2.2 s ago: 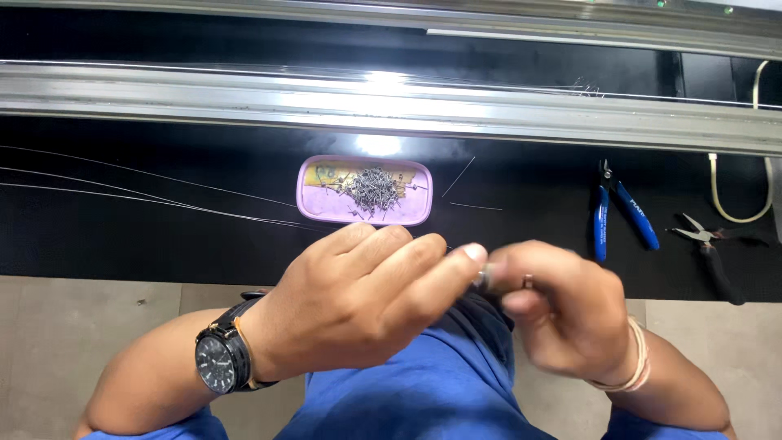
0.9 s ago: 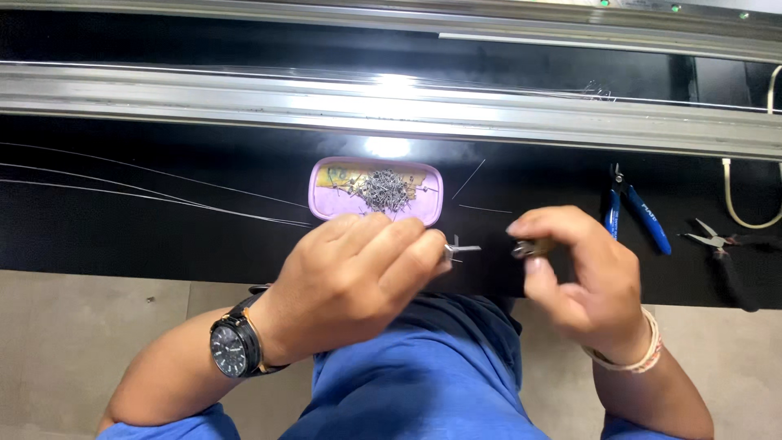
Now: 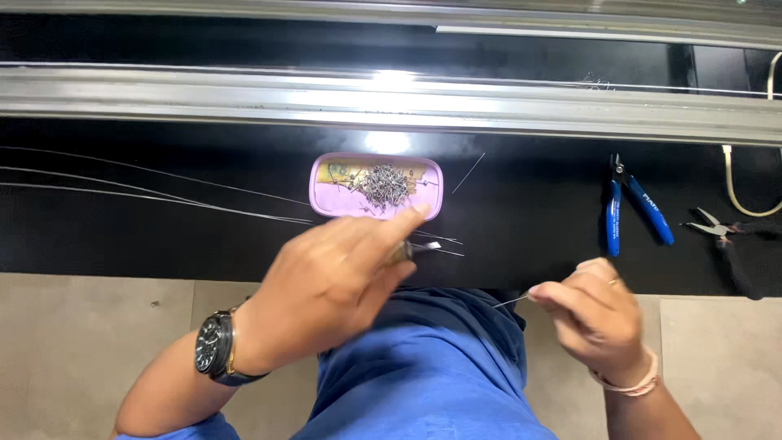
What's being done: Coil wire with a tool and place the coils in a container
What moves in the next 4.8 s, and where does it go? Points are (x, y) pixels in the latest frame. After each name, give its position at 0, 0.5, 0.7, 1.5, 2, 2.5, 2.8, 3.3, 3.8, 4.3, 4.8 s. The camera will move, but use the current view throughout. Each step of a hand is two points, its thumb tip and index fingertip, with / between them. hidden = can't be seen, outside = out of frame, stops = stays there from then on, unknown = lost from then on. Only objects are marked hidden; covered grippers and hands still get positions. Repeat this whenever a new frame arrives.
wooden-handled tool with a thin metal rod: (401, 251) (447, 293) (451, 297) (464, 287) (452, 281) (445, 260) (441, 248) (441, 246) (433, 245) (325, 205) (372, 243)
wooden-handled winding tool with a metal cap: hidden hidden hidden (521, 290) (502, 281) (492, 268) (493, 267) (487, 262) (516, 230) hidden hidden
short piece of wire: (513, 301) (488, 284) (484, 277) (460, 237) (460, 254) hidden hidden hidden (433, 238) hidden hidden
short piece of wire: (468, 172) (468, 172) (468, 172) (468, 172) (468, 172) (468, 172) (468, 172) (468, 172) (468, 172) (470, 177) (501, 296)
left hand: (407, 263)/(421, 210) (467, 328)/(482, 267) (468, 328)/(481, 273) (465, 297)/(465, 266) (462, 295)/(465, 242) (443, 273)/(466, 242) (447, 262)/(457, 246) (453, 264)/(460, 245) (434, 253)/(421, 235) (313, 213)/(369, 181) (379, 250)/(391, 201)
right hand: (542, 289)/(536, 291) (534, 231)/(501, 244) (515, 229)/(493, 251) (514, 316)/(513, 264) (525, 313)/(502, 277) (514, 295)/(488, 286) (487, 295)/(490, 241) (501, 294)/(489, 279) (530, 235)/(514, 215) (502, 211)/(477, 171) (516, 293)/(503, 286)

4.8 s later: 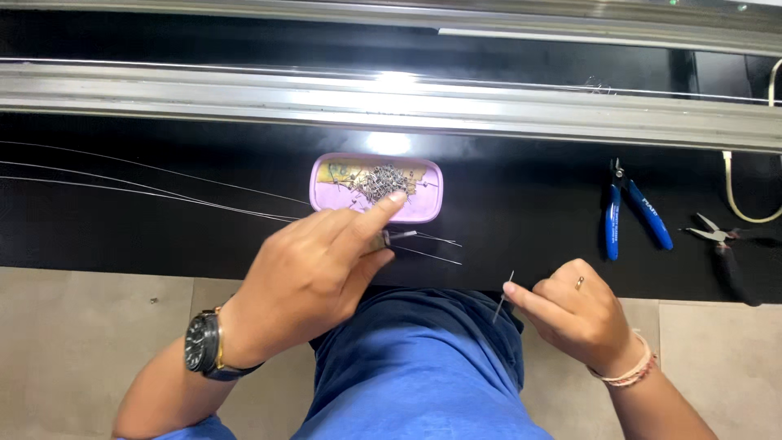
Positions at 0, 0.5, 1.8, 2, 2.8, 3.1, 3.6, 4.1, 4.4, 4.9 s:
wooden-handled tool with a thin metal rod: (376, 241) (443, 292) (469, 296) (466, 292) (450, 269) (454, 266) (462, 263) (469, 260) (420, 250) (238, 216)
wooden-handled winding tool with a metal cap: hidden hidden (548, 283) (530, 292) (506, 277) (491, 264) (501, 262) (503, 263) (524, 242) (517, 179)
short piece of wire: (503, 297) (529, 266) (477, 257) (473, 252) (467, 251) (472, 276) (472, 267) (471, 257) (417, 245) hidden
left hand: (384, 248)/(396, 200) (463, 325)/(473, 263) (467, 303)/(468, 276) (466, 296)/(462, 274) (455, 267)/(473, 262) (448, 266)/(462, 243) (452, 268)/(470, 236) (451, 270)/(458, 251) (421, 267)/(412, 242) (255, 222)/(243, 200)
right hand: (518, 294)/(506, 287) (556, 236)/(524, 249) (522, 291)/(560, 280) (513, 303)/(522, 266) (541, 295)/(488, 277) (516, 287)/(493, 261) (529, 278)/(498, 245) (529, 279)/(490, 259) (521, 248)/(509, 222) (520, 189)/(514, 168)

